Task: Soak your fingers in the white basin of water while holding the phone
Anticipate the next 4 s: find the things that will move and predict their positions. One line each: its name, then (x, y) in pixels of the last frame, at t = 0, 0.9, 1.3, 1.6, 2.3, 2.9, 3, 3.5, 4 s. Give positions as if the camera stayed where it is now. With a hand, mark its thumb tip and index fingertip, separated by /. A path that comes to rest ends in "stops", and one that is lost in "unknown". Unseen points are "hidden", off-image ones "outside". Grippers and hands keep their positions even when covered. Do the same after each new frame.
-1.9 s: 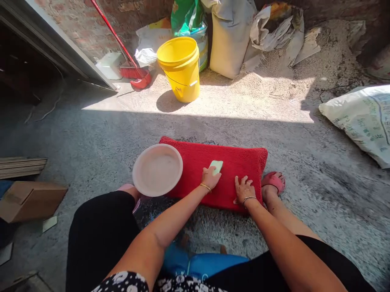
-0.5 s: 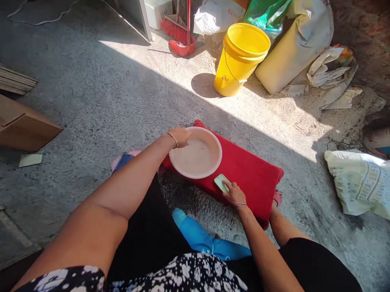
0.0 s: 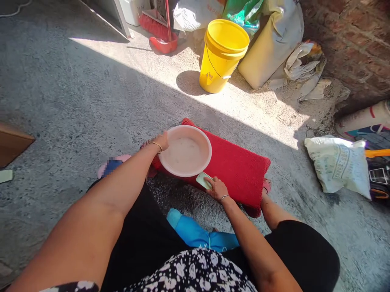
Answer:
pale green scrub brush: (205, 181) (240, 177) (225, 164) (234, 168) (244, 178) (260, 180) (248, 174) (256, 185) (243, 191)
left hand: (168, 145)/(167, 134) (189, 155)/(189, 150) (194, 183)/(193, 174) (190, 180)/(193, 171) (190, 177)/(193, 170) stops
right hand: (209, 189)/(207, 177) (238, 182)/(240, 174) (227, 173)/(227, 164) (232, 175)/(234, 168) (243, 186)/(245, 177) (263, 189)/(260, 180) (254, 184)/(250, 173) (261, 196)/(257, 184) (249, 201)/(244, 188)

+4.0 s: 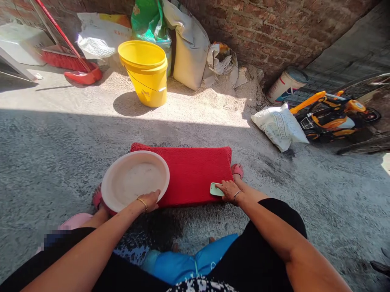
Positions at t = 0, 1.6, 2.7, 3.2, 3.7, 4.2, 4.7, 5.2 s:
pale green scrub brush: (217, 190) hidden (188, 170) (181, 162) (240, 164) (174, 150) (236, 158) (166, 145)
left hand: (156, 206)/(159, 195) (155, 212)/(157, 198) (152, 211)/(159, 196) (159, 202)/(160, 192) (160, 198)/(160, 196) (157, 202)/(156, 201) (156, 197)/(157, 200) (156, 203)/(155, 202)

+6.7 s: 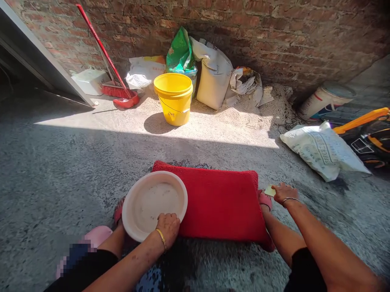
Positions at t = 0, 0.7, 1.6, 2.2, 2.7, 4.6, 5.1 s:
pale green scrub brush: (271, 191) (249, 191) (256, 202) (198, 208) (264, 214) (196, 222) (266, 224)
right hand: (274, 193)/(270, 189) (255, 199)/(251, 189) (262, 210)/(258, 201) (206, 216)/(201, 205) (272, 222)/(266, 212) (201, 233)/(197, 220) (269, 232)/(265, 224)

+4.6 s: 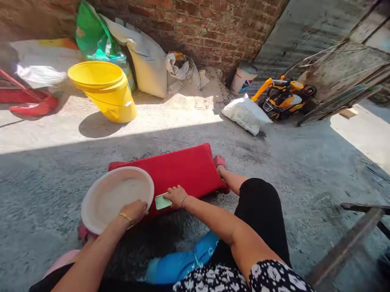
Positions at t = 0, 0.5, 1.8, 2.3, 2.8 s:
pale green scrub brush: (163, 201) (215, 177) (156, 210) (157, 209) (214, 173)
right hand: (170, 206)/(165, 199) (217, 181)/(215, 178) (164, 214)/(161, 207) (167, 213)/(162, 205) (215, 177)/(214, 173)

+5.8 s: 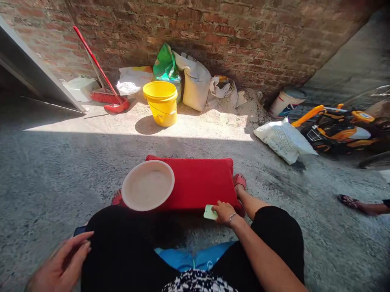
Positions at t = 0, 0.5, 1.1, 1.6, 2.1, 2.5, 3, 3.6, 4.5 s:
pale green scrub brush: (211, 213) (209, 193) (178, 165) (219, 165) (174, 160) (235, 168) (174, 167) (221, 170) (226, 171)
left hand: (85, 242)/(90, 235) (173, 207)/(175, 207) (170, 210)/(171, 211) (170, 211)/(172, 211) (170, 212)/(172, 212) (172, 211)/(174, 211) (172, 211)/(173, 212) (173, 215)/(174, 214) (172, 214)/(173, 214)
right hand: (217, 220)/(213, 212) (215, 198)/(211, 192) (182, 171)/(180, 166) (220, 170)/(221, 165) (177, 165)/(176, 160) (232, 170)/(235, 168) (176, 172)/(175, 167) (221, 174)/(223, 171) (227, 175)/(229, 172)

